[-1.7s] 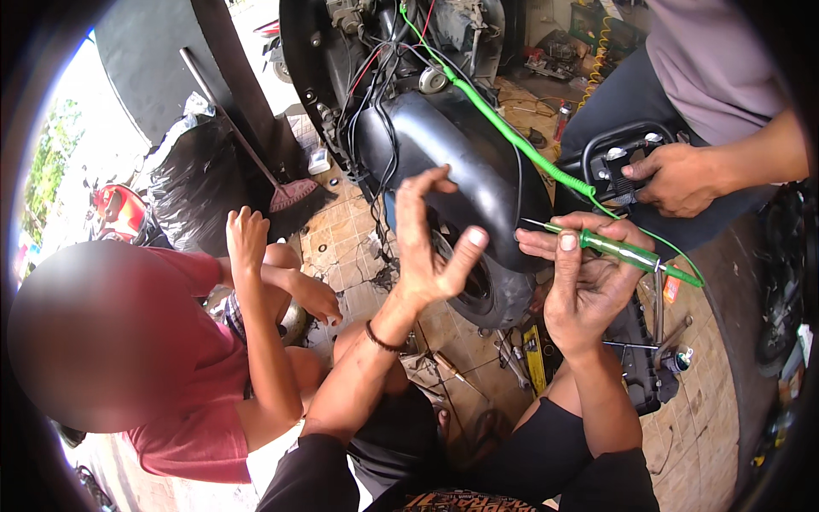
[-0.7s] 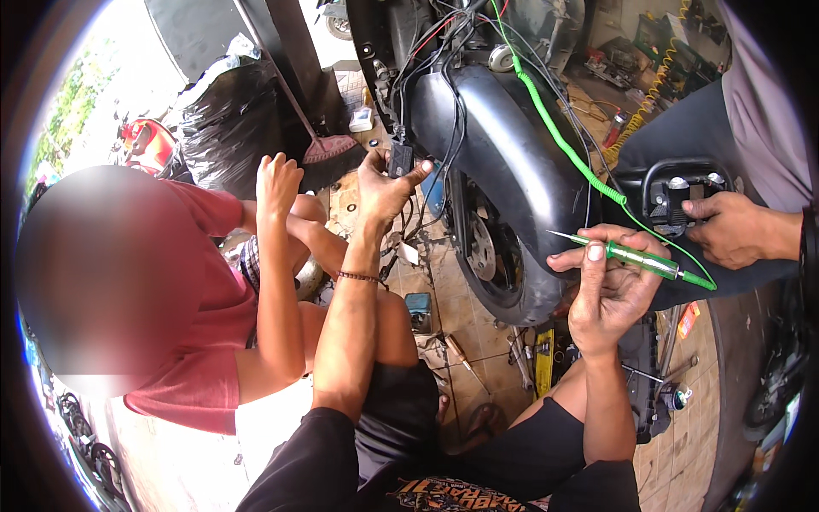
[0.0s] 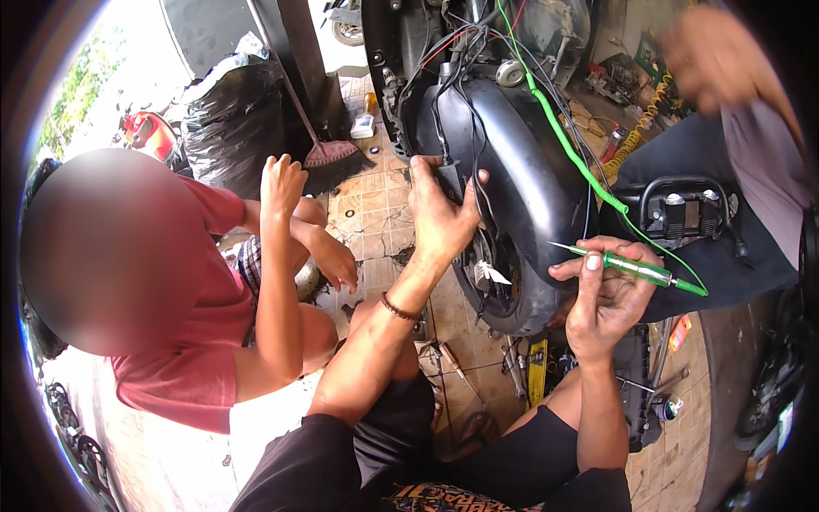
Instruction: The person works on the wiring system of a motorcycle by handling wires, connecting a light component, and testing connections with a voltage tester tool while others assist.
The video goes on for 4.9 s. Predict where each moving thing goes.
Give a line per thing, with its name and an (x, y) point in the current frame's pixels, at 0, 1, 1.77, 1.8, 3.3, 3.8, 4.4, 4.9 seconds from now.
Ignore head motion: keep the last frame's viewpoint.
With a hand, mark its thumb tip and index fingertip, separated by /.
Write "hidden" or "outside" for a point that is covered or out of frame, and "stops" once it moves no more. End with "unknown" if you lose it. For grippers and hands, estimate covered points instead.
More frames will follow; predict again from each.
green voltage tester with coiled cord: (633, 268) (617, 267) (604, 261) (604, 261) (662, 278) (572, 265) (630, 315) (666, 377)
black LED driver box with wire harness: (448, 182) (429, 178) (433, 147) (434, 148) (428, 175) (432, 174) (435, 175) (430, 170)
left hand: (480, 177)/(443, 163) (443, 158)/(442, 152) (433, 101)/(442, 109) (428, 100)/(439, 107) (454, 157)/(437, 152) (471, 180)/(439, 151) (472, 178)/(442, 156) (463, 164)/(432, 160)
right hand: (590, 254)/(620, 239) (573, 252)/(607, 239) (559, 251)/(593, 237) (559, 251)/(593, 237) (630, 263)/(642, 256) (540, 255)/(548, 246) (590, 278)/(589, 286) (661, 333)/(660, 330)

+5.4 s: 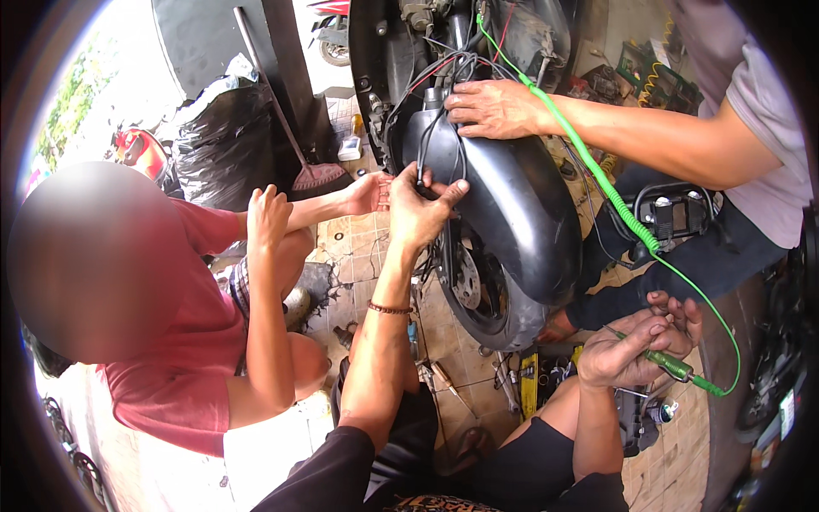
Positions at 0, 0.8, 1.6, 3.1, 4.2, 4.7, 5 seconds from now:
green voltage tester with coiled cord: (665, 364) (505, 302) (580, 274) (581, 270) (589, 263) (543, 299) (549, 295)
black LED driver box with wire harness: (429, 195) (465, 214) (496, 197) (509, 194) (497, 183) (487, 176) (487, 175)
left hand: (466, 182)/(431, 184) (476, 224)/(464, 174) (486, 271)/(471, 185) (507, 294)/(488, 164) (502, 260)/(477, 169) (505, 240)/(470, 165) (508, 256)/(466, 168)
right hand: (661, 319)/(654, 332) (471, 293)/(492, 274) (551, 242)/(553, 250) (564, 242)/(554, 244) (561, 251)/(581, 230) (492, 307)/(505, 288) (511, 288)/(515, 281)

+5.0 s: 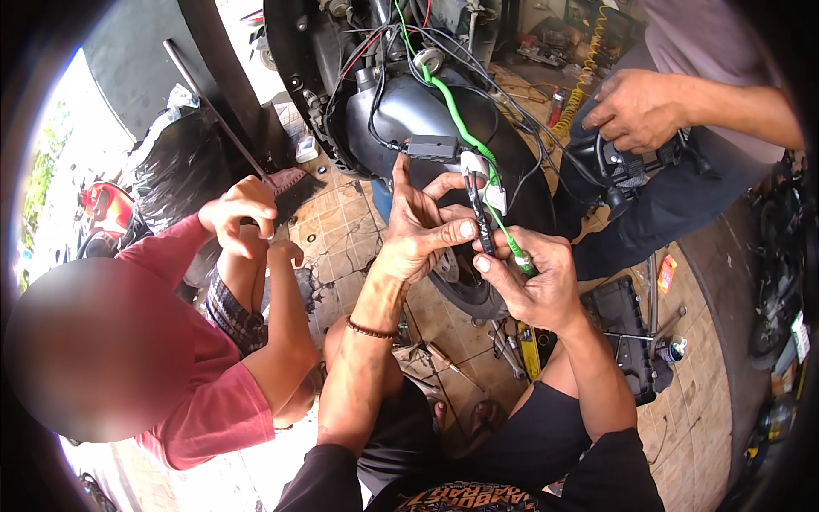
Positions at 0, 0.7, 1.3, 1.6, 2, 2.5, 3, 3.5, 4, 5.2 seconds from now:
green voltage tester with coiled cord: (522, 260) (530, 264) (581, 232) (577, 241) (574, 255) (597, 247) (512, 278) (628, 237) (643, 201) (519, 243)
black LED driver box with wire harness: (433, 147) (422, 156) (432, 159) (458, 172) (453, 175) (442, 169) (427, 166) (421, 177) (428, 195) (412, 206)
left hand: (470, 227)/(413, 144) (437, 195)/(410, 148) (458, 222)/(412, 149) (484, 233)/(443, 152) (489, 229)/(440, 157) (472, 207)/(419, 163) (443, 186)/(421, 168) (438, 184)/(420, 168) (417, 171)/(412, 166) (376, 170)/(392, 176)
right hand: (480, 260)/(483, 251) (498, 246)/(503, 233) (564, 221)/(556, 223) (603, 216)/(586, 207) (636, 250)/(588, 207) (579, 215)/(597, 220) (471, 288)/(489, 275) (679, 235)/(629, 196) (647, 203)/(633, 179) (505, 224)/(504, 231)

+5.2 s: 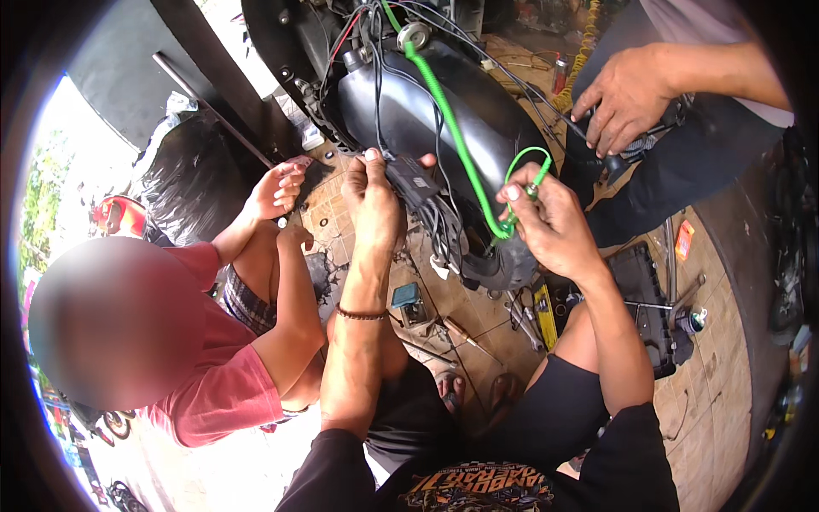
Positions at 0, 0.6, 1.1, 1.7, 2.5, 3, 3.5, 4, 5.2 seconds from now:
green voltage tester with coiled cord: (518, 207) (515, 207) (515, 259) (471, 275) hidden hidden hidden hidden hidden
black LED driver box with wire harness: (412, 179) (399, 184) (403, 182) (386, 164) (388, 157) (401, 149) (414, 125) (399, 105) (424, 78)
left hand: (372, 147)/(389, 151) (386, 160)/(398, 158) (441, 227)/(430, 200) (427, 268)/(409, 217) (426, 231)/(404, 172) (476, 237)/(469, 176) (492, 218)/(476, 175) (476, 209)/(461, 163) (495, 204)/(476, 190)
right hand: (507, 190)/(507, 197) (504, 192)/(509, 199) (511, 267)/(519, 263) (506, 237)/(524, 241) (505, 254)/(502, 238) (541, 169)/(544, 178) (551, 166)/(554, 175) (523, 204)/(527, 198) (540, 190)/(528, 220)

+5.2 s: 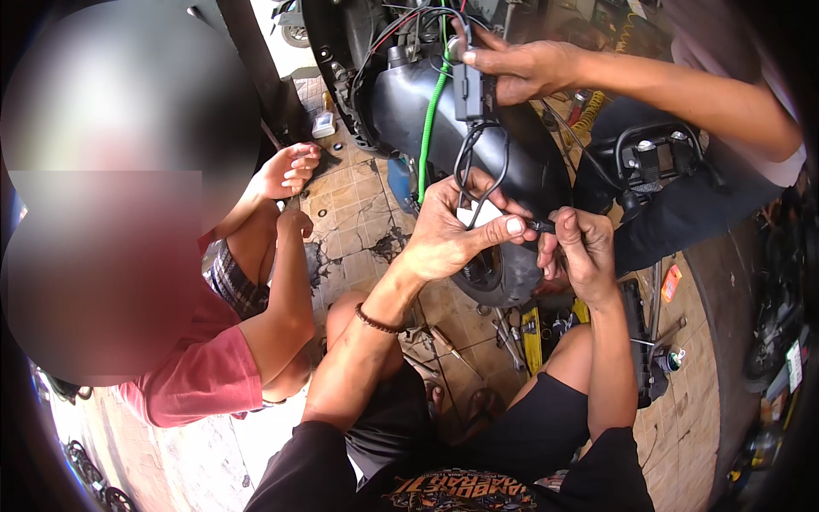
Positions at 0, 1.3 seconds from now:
black LED driver box with wire harness: (473, 90) (633, 150)
left hand: (519, 222)/(501, 206) (373, 128)/(364, 130)
right hand: (562, 216)/(543, 242) (596, 209)/(588, 210)

